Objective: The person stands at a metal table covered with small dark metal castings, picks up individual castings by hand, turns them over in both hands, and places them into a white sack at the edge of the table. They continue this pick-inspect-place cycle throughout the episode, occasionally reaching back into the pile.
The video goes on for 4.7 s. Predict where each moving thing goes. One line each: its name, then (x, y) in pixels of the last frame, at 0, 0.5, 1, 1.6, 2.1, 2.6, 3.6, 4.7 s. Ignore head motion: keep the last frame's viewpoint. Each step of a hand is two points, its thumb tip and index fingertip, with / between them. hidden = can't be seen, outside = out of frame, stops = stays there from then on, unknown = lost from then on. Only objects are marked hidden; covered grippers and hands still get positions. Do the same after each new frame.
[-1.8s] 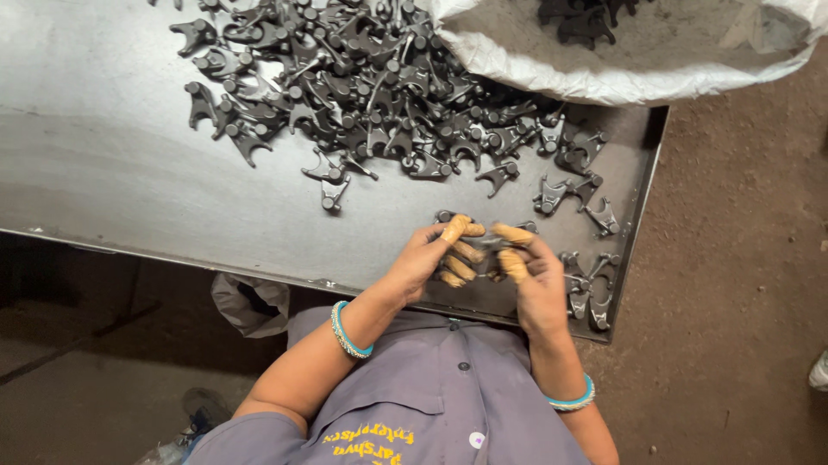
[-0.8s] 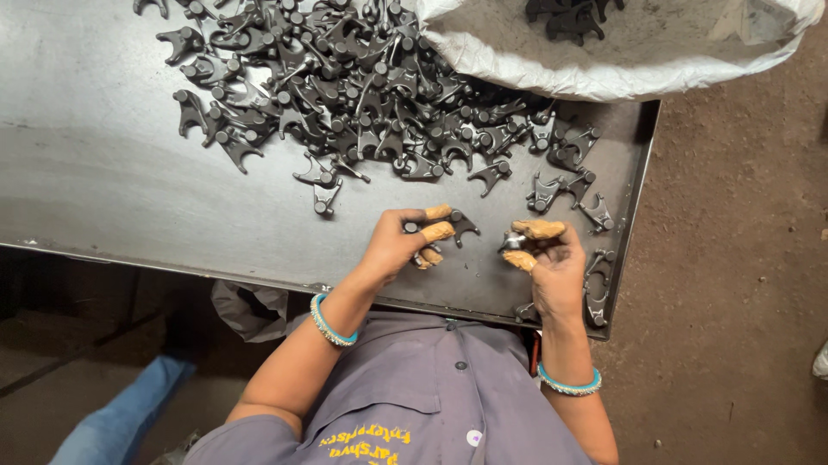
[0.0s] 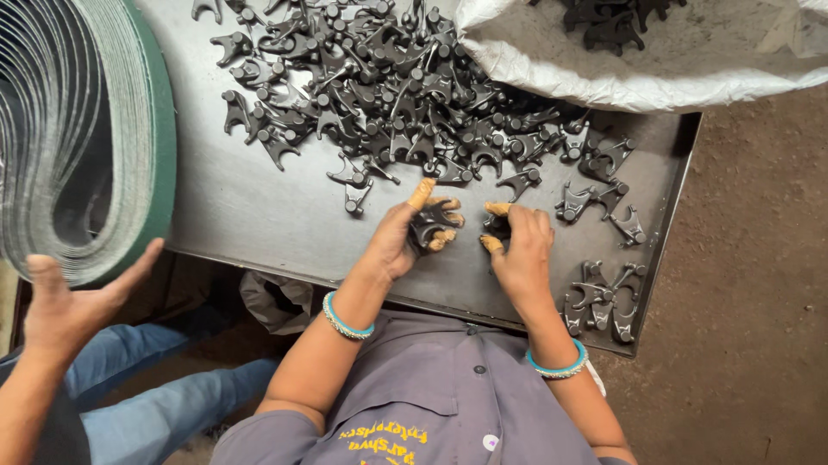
handful of dark metal castings: (432, 226) (449, 237) (471, 253) (554, 74) hidden hidden hidden hidden
forked metal casting: (498, 227) (522, 247) (508, 241) hidden hidden hidden hidden hidden
forked metal casting: (520, 182) (520, 182) (520, 182) (508, 188) (503, 209) (511, 259) (585, 267) hidden
left hand: (424, 188)/(452, 205) (447, 205)/(468, 216) (480, 235)/(486, 228) (536, 53)/(556, 50) (499, 180)/(494, 143) (484, 246)/(485, 240) (521, 221)/(515, 195) (477, 199)/(474, 188)
right hand: (492, 239)/(503, 213) (528, 260)/(543, 231) (519, 248)/(527, 226) (508, 208)/(511, 182) (508, 221)/(520, 195) (532, 246)/(515, 238) (578, 268)/(579, 258) (657, 254)/(676, 250)

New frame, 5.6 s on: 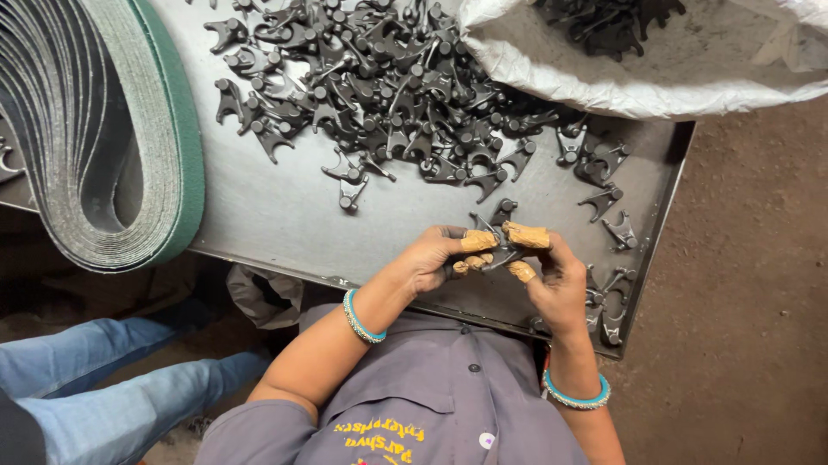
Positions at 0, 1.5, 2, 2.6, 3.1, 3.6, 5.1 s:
pile of dark metal castings: (382, 84) (382, 84) (382, 84) (382, 84) (382, 84) (378, 71) (424, 123)

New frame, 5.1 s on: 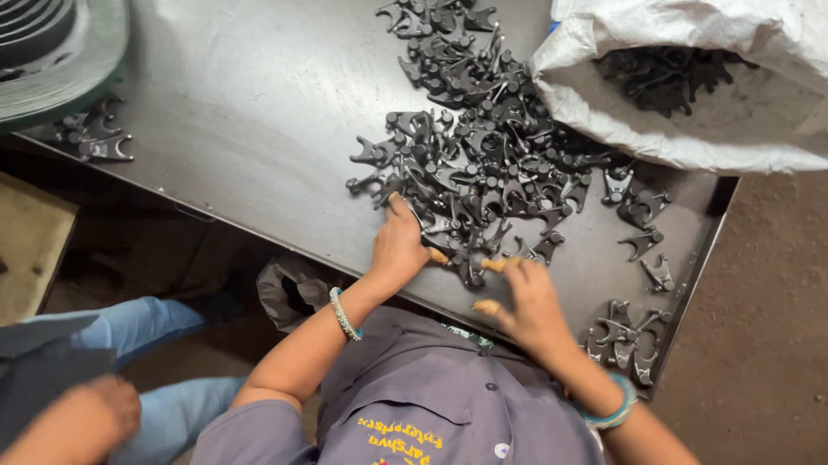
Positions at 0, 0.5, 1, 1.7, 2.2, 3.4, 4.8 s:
pile of dark metal castings: (479, 149) (481, 134) (488, 137) (486, 119) stops
forked metal casting: hidden hidden hidden (543, 262) (480, 276) (494, 278) (488, 273)
forked metal casting: hidden hidden hidden hidden (546, 252) (542, 274) hidden
left hand: (434, 248)/(395, 193) (468, 216)/(433, 156) (453, 225)/(411, 160) (502, 234)/(505, 227) (489, 240)/(509, 258) (515, 261)/(518, 260) (498, 251)/(512, 247)
right hand: (479, 298)/(492, 259) (491, 263)/(510, 237) (503, 278)/(522, 254) (570, 270)/(553, 269) (538, 275)/(556, 256) (567, 272)/(544, 263) (550, 286)/(562, 262)

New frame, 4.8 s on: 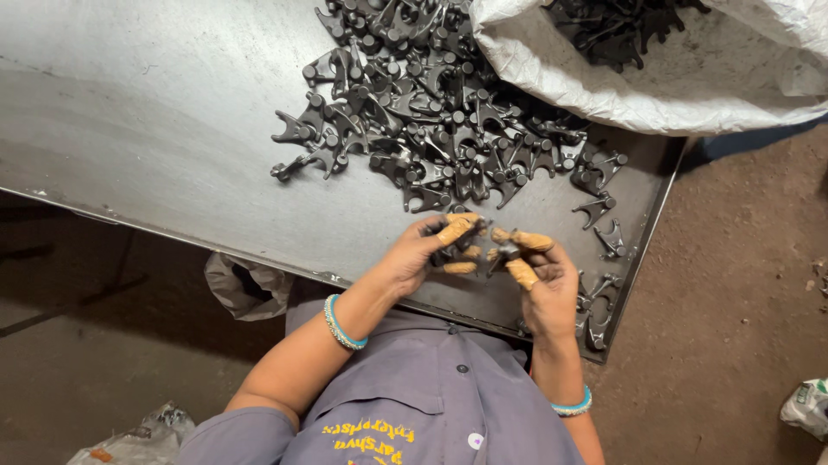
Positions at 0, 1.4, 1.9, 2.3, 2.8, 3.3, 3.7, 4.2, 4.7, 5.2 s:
forked metal casting: hidden (491, 218) (477, 227) (481, 234) (594, 245) stops
forked metal casting: hidden hidden hidden hidden (464, 218) (469, 216) (492, 230) (469, 206) (459, 235) hidden
handful of dark metal castings: hidden hidden hidden hidden hidden (408, 210) (430, 211) (420, 207) (435, 240) (390, 220)
left hand: (454, 227)/(469, 221) (468, 202)/(474, 171) (456, 237)/(461, 225) (454, 231)/(460, 217) (426, 212)/(417, 190) (421, 216)/(413, 197) (442, 220)/(438, 199) (437, 203)/(440, 194) (434, 206)/(454, 218) (416, 212)/(415, 201)
right hand: (508, 261)/(518, 235) (507, 232)/(512, 206) (487, 242)/(492, 219) (479, 251)/(490, 223) (596, 246)/(615, 228) (457, 226)/(472, 202) (481, 242)/(491, 212) (470, 216)/(477, 183) (471, 237)/(479, 221) (463, 231)/(474, 210)

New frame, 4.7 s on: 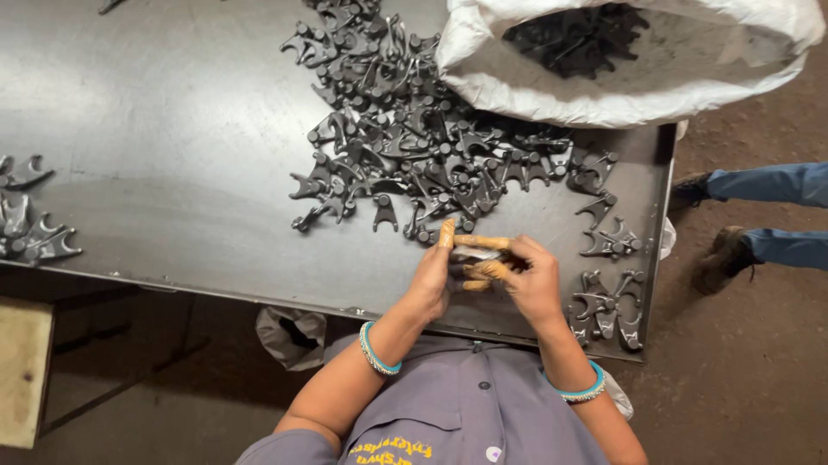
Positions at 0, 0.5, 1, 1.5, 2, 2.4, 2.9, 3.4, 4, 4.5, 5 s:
handful of dark metal castings: (457, 265) (409, 252) (420, 251) (456, 262) (423, 252) (450, 262) (444, 258) (443, 257) (464, 270) (471, 277) (459, 265)
forked metal casting: hidden (488, 237) (517, 238) (488, 247) hidden hidden hidden hidden hidden hidden hidden
forked metal casting: hidden hidden hidden hidden (484, 228) (509, 246) hidden hidden hidden hidden hidden
forked metal casting: hidden (456, 247) (456, 247) hidden hidden hidden (492, 256) (520, 250) (499, 244) (510, 254) (635, 235)
left hand: (450, 232)/(471, 240) (431, 240)/(429, 230) (443, 250)/(433, 224) (451, 221)/(473, 231) (413, 219)/(440, 229) (455, 238)/(471, 232) (433, 215)/(472, 224) (432, 214)/(473, 227) (463, 233)/(485, 235) (481, 252)/(492, 247) (468, 238)/(483, 234)
right hand: (488, 256)/(495, 239) (480, 252)/(486, 230) (535, 239)/(529, 234) (503, 257)/(505, 244) (474, 239)/(494, 214) (514, 256)/(525, 233) (502, 257)/(514, 237) (539, 253)/(531, 243) (524, 252)/(519, 240) (531, 256)/(524, 247) (607, 239)/(636, 228)

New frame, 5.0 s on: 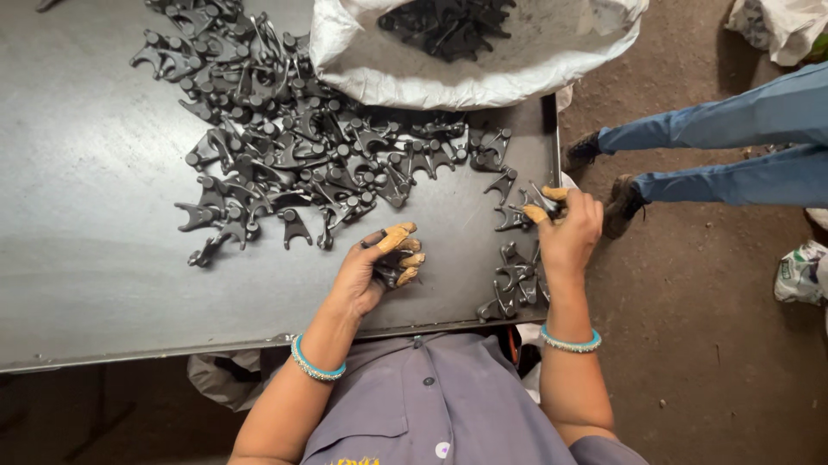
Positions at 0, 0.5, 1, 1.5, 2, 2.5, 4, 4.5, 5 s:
handful of dark metal castings: (391, 265) (394, 265) (373, 263) (370, 268) (386, 273) (386, 269) (408, 278) (443, 66) hidden
small cluster of metal castings: (490, 150) (487, 154) (420, 197) hidden hidden hidden hidden hidden hidden
forked metal casting: hidden hidden (423, 241) (431, 267) (460, 250) hidden hidden hidden hidden
forked metal casting: hidden hidden hidden hidden hidden hidden (426, 201) (422, 196) (444, 231)
left hand: (395, 235)/(409, 228) (394, 238)/(410, 226) (372, 233)/(388, 221) (366, 236)/(387, 227) (385, 241)/(404, 235) (363, 223)/(406, 232) (397, 243)/(417, 242) (420, 32)/(441, 24) (422, 176)/(419, 150)
right hand: (523, 211)/(545, 195) (471, 195)/(495, 126) (432, 251)/(438, 211) (435, 281)/(435, 259) (479, 236)/(468, 243) (428, 235)/(425, 213) (427, 249)/(435, 226) (416, 208)/(423, 174) (448, 235)/(453, 212)

